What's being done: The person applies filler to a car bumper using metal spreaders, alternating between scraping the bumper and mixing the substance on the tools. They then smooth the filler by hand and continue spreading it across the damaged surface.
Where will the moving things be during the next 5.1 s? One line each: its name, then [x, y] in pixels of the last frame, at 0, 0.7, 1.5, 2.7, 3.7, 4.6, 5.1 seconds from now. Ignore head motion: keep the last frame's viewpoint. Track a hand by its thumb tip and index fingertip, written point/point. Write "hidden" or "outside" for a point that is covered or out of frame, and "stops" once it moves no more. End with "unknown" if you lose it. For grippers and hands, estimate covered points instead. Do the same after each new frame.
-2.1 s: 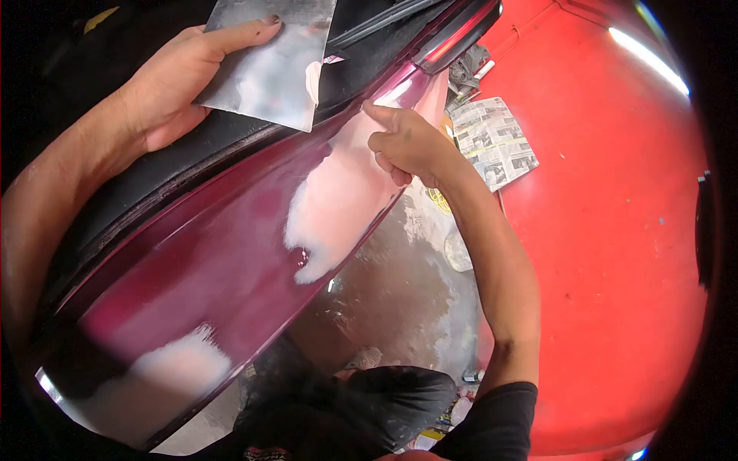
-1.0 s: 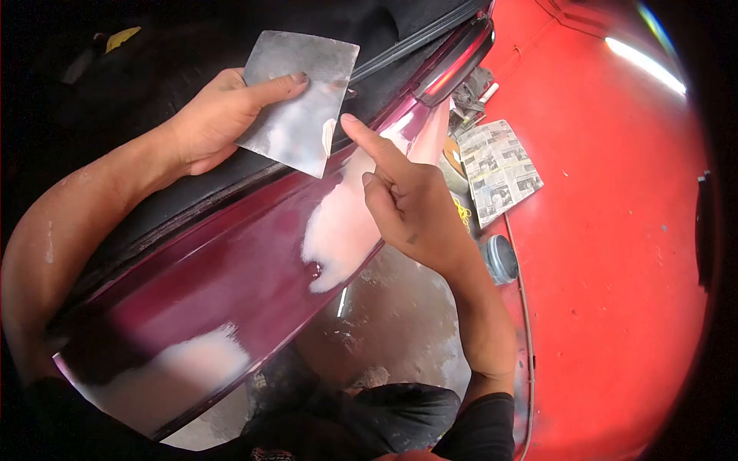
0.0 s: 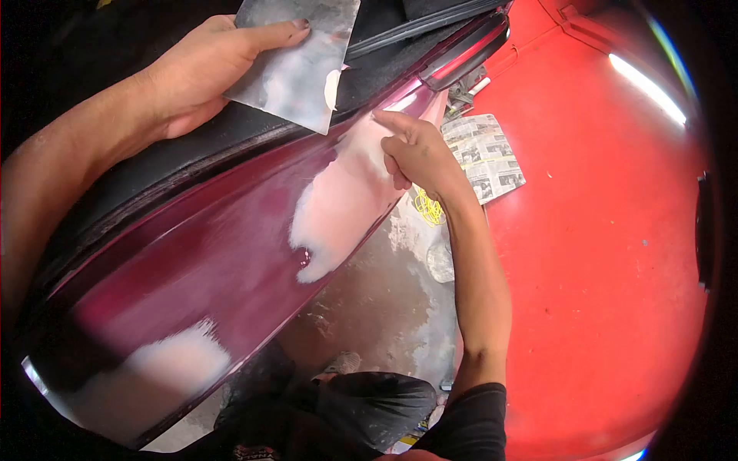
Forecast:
right hand: [392, 146]/[380, 119] [353, 176]/[348, 140] [410, 420]/[385, 419] [391, 140]/[378, 111] [371, 174]/[338, 142] [413, 135]/[376, 116] [414, 124]/[390, 107]

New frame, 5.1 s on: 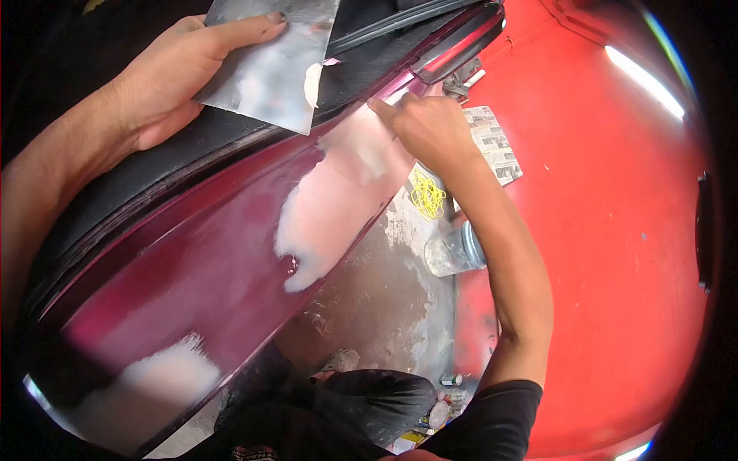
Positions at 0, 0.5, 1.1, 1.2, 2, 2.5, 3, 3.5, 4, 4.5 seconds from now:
metal filler spreader: [269, 60] [285, 50] [349, 270] [353, 167] [255, 24] [254, 24] [247, 23] [220, 1] [163, 347] [375, 317]
metal filler spreader: hidden hidden [426, 254] [434, 158] hidden hidden hidden hidden [199, 274] [279, 297]
left hand: [286, 24]/[293, 49] [301, 27]/[302, 54] [374, 256]/[354, 235] [388, 139]/[364, 144] [264, 3]/[268, 17] [262, 5]/[270, 19] [255, 4]/[260, 19] outside [161, 366]/[144, 343] [379, 313]/[379, 308]
right hand: [406, 120]/[381, 102] [461, 224]/[465, 181] [313, 354]/[322, 338] [342, 351]/[377, 324] [445, 311]/[466, 289] [394, 390]/[380, 397] [392, 398]/[378, 407] [446, 359]/[451, 351] [459, 397]/[454, 384] [415, 334]/[406, 312]

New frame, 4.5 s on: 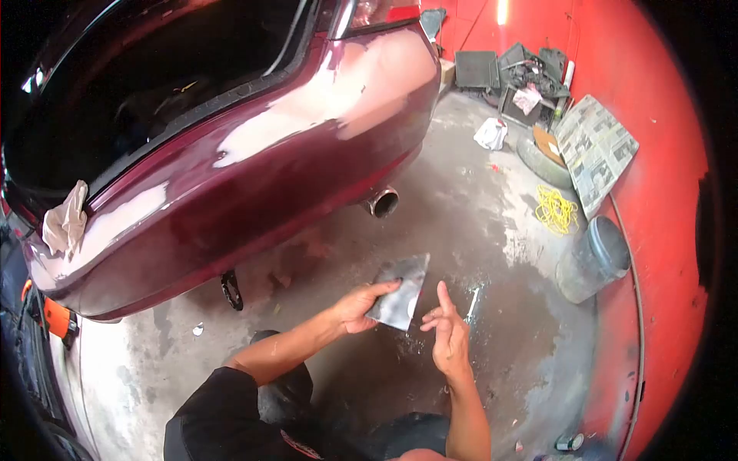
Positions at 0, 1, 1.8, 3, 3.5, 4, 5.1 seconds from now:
metal filler spreader: [398, 292] [330, 266] [373, 328] [369, 294] [346, 267] [378, 320] [352, 276]
metal filler spreader: [280, 242] [423, 297] hidden [420, 309] [351, 310] hidden [356, 343]
left hand: [397, 281]/[410, 284] [321, 267]/[333, 278] [366, 316]/[370, 326] [367, 292]/[373, 291] [332, 269]/[347, 282] [372, 313]/[368, 334] [349, 278]/[348, 279]
right hand: [442, 316]/[441, 288] [426, 309]/[430, 291] [395, 293]/[392, 269] [437, 294]/[429, 304] [360, 326]/[354, 307] [402, 294]/[403, 276] [358, 336]/[365, 335]

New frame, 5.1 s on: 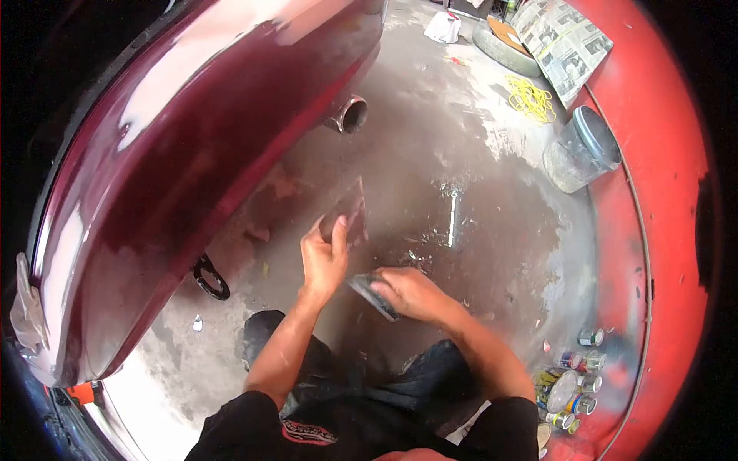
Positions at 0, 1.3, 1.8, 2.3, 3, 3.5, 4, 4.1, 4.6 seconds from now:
metal filler spreader: [345, 217] [338, 220] [380, 251] [364, 237] [366, 237] [343, 237] [380, 257] [400, 254] [354, 223]
metal filler spreader: [374, 295] [421, 269] [429, 216] [462, 232] [401, 241] [461, 219] [435, 205] [443, 207] [470, 214]
left hand: [342, 221]/[340, 221] [329, 209]/[337, 213] [381, 257]/[385, 262] [352, 227]/[361, 223] [366, 238]/[369, 244] [351, 238]/[359, 238] [368, 238]/[394, 244] [390, 240]/[416, 245] [345, 214]/[359, 209]
right hand: [374, 287]/[379, 281] [422, 245]/[428, 233] [440, 227]/[441, 226] [479, 210]/[466, 209] [424, 263]/[423, 250] [474, 215]/[470, 218] [441, 220]/[442, 204] [420, 224]/[416, 215] [480, 210]/[485, 197]

